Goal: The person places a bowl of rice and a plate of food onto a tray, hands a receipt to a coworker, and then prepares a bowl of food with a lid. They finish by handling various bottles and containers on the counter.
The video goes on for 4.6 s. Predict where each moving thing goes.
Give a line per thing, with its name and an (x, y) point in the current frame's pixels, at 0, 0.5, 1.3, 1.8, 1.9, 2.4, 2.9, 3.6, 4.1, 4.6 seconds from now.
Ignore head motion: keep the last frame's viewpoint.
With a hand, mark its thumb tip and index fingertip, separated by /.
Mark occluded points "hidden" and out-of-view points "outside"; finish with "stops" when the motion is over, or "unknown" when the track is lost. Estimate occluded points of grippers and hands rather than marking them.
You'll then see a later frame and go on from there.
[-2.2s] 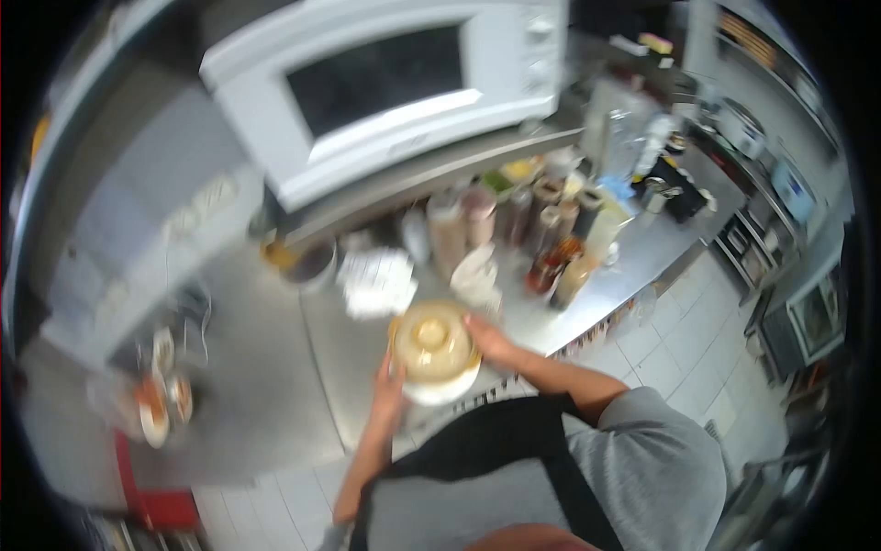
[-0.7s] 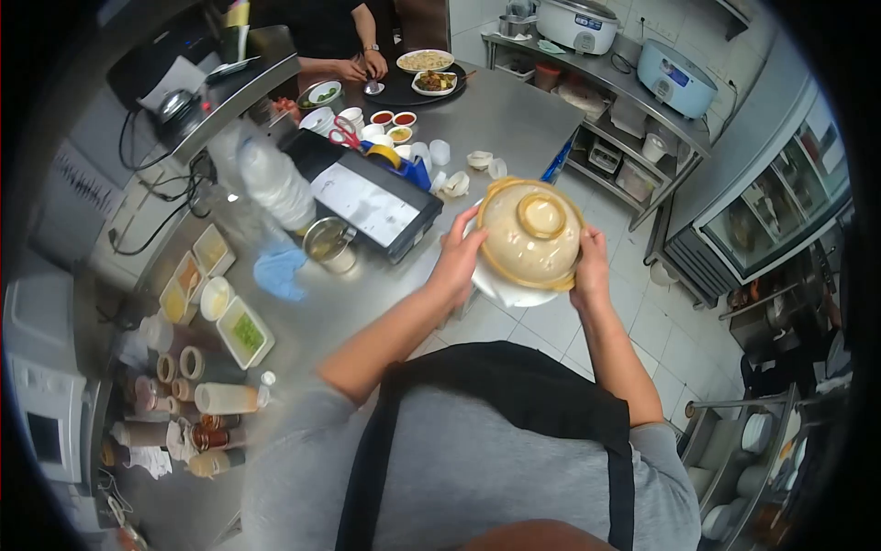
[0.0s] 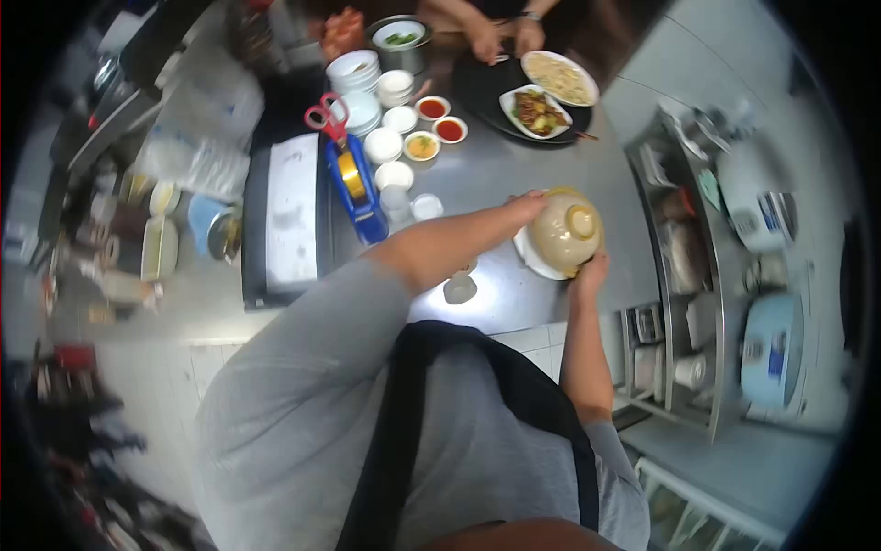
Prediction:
lidded clay pot on a white plate: (563, 233) (114, 307) stops
white paper receipt: hidden hidden hidden (164, 302) (192, 305) stops
left hand: (547, 207)/(548, 198) (492, 269)/(519, 243) (171, 398)/(159, 382) (157, 378)/(153, 372) (165, 356)/(159, 349) (192, 326)/(188, 313) (188, 329)/(178, 318) (193, 330)/(186, 318) stops
right hand: (596, 251)/(594, 247) (620, 177)/(622, 177) unknown

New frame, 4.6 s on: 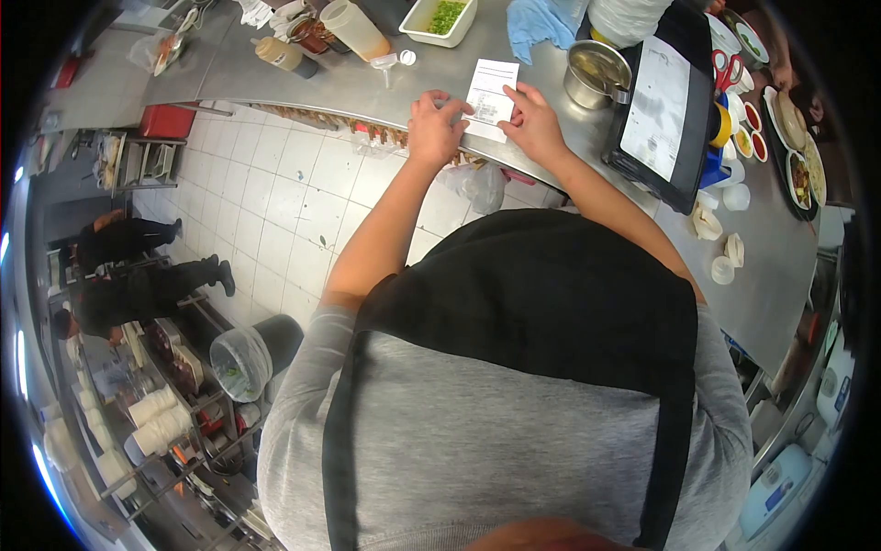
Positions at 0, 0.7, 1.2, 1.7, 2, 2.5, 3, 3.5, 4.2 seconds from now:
clear plastic nozzle cap: (384, 63) (384, 63) (384, 63) (384, 63) (384, 63) (384, 63) (382, 66) (380, 68) (462, 66)
left hand: (464, 125)/(469, 112) (452, 123)/(449, 109) (456, 124)/(471, 109) (454, 127)/(464, 111) (417, 115)/(407, 96) (443, 140)/(426, 102) (325, 217)/(302, 215) (378, 89)/(350, 75) (457, 79)/(443, 51)
right hand: (502, 125)/(503, 89) (502, 124)/(504, 89) (502, 125)/(505, 89) (502, 123)/(504, 88) (506, 105)/(499, 73) unknown

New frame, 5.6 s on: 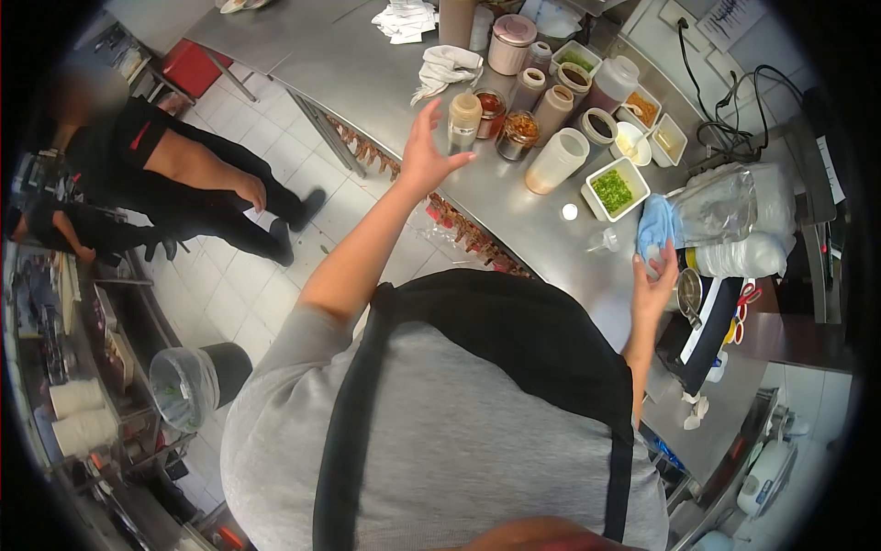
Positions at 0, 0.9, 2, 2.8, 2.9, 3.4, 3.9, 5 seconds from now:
small squeeze bottle of dark sauce: (463, 124) (486, 171) (415, 325) (297, 152) (324, 114) (399, 61) stops
stained beige squeeze bottle cap: (467, 105) (505, 152) (436, 301) (370, 126) (405, 129) (417, 87) (419, 104) (419, 104)
left hand: (471, 157)/(437, 103) (490, 199)/(485, 142) (421, 374)/(430, 321) (295, 180)/(304, 137) (325, 137)/(328, 103) (397, 77)/(403, 46) (307, 56)/(306, 43) (296, 39)/(294, 21)
right hand: (639, 259)/(666, 243) (579, 222)/(598, 211) (411, 383)/(391, 332) (315, 145)/(310, 118) (364, 133)/(367, 111) (384, 68)/(390, 46) unknown

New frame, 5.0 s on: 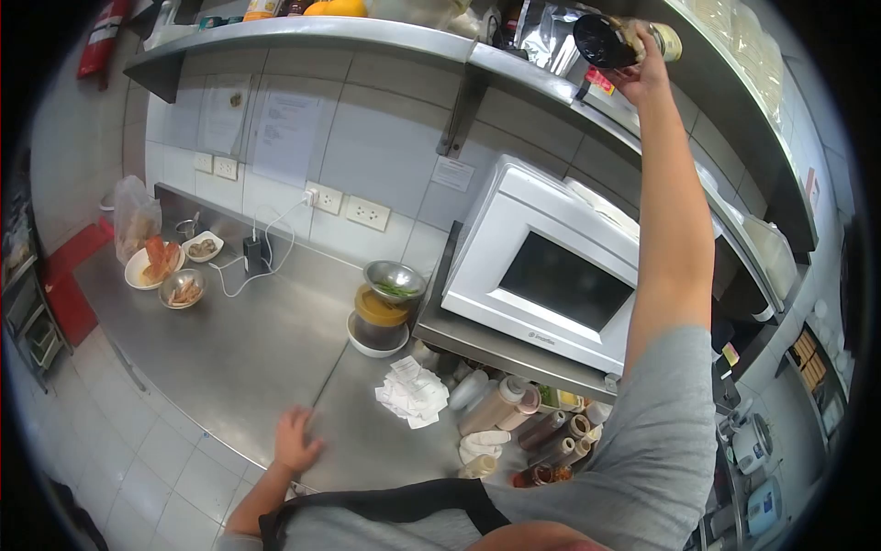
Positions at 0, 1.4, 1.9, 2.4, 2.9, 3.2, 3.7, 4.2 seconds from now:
clear plastic bottle with red cap and pale label: (626, 41) (300, 385) (300, 377) (302, 370) (306, 356) (282, 400) (297, 507) outside
dark glass sauce bottle with red cap: (600, 80) hidden (604, 39) (665, 70) (572, 253) (440, 423) (392, 401) (388, 418)
left hand: (321, 439)/(307, 409) (312, 406)/(280, 379) (313, 404)/(283, 373) (316, 400)/(287, 369) (322, 395)/(290, 366) (308, 448)/(274, 413) outside/(287, 517) (387, 547)/(396, 517)
right hand: (631, 24)/(615, 41) (615, 29)/(625, 50) (605, 51)/(614, 67) (687, 62)/(679, 61) (753, 289)/(719, 278) (409, 457)/(441, 413) (369, 423)/(414, 394) outside/(421, 531)

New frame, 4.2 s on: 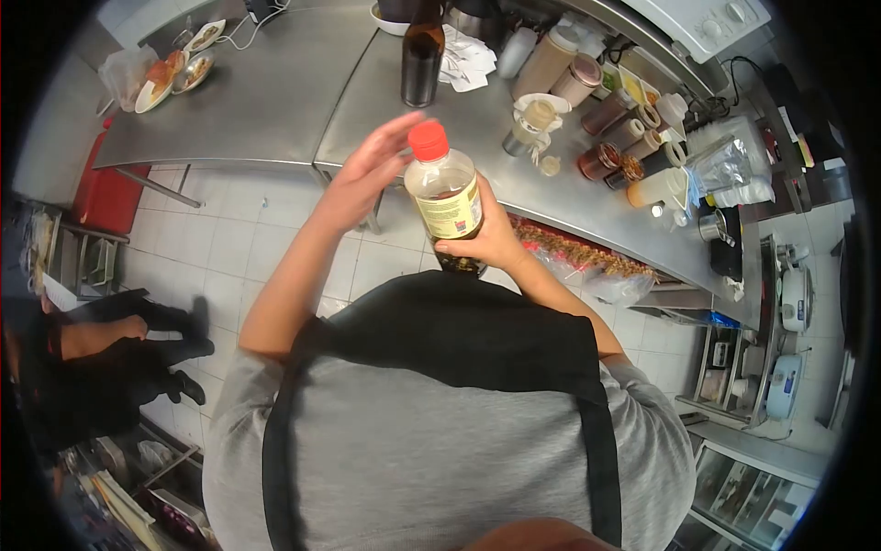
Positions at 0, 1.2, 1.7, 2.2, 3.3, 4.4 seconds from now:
clear plastic bottle with red cap and pale label: (447, 202) (607, 149) (604, 137) stops
left hand: (404, 155)/(418, 120) (415, 145)/(398, 124) unknown
right hand: (439, 248)/(460, 166) (614, 185)/(613, 124) (617, 171)/(608, 110) (624, 169)/(607, 107) (630, 166)/(611, 104) (622, 167)/(607, 106)

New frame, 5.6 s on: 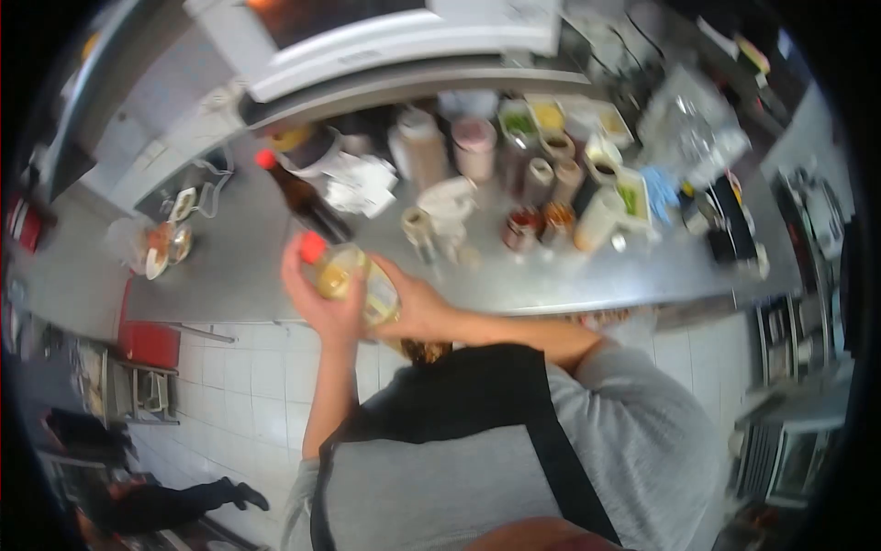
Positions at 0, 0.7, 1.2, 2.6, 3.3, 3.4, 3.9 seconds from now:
dark glass sauce bottle with red cap: (306, 201) (306, 201) (306, 201) (299, 268) (376, 287) (410, 291) (503, 262)
left hand: (354, 270)/(302, 240) (296, 297)/(278, 270) (287, 295)/(275, 272) (239, 249)/(269, 220) (289, 201)/(313, 221) (335, 206)/(344, 217) (417, 213)/(427, 193)

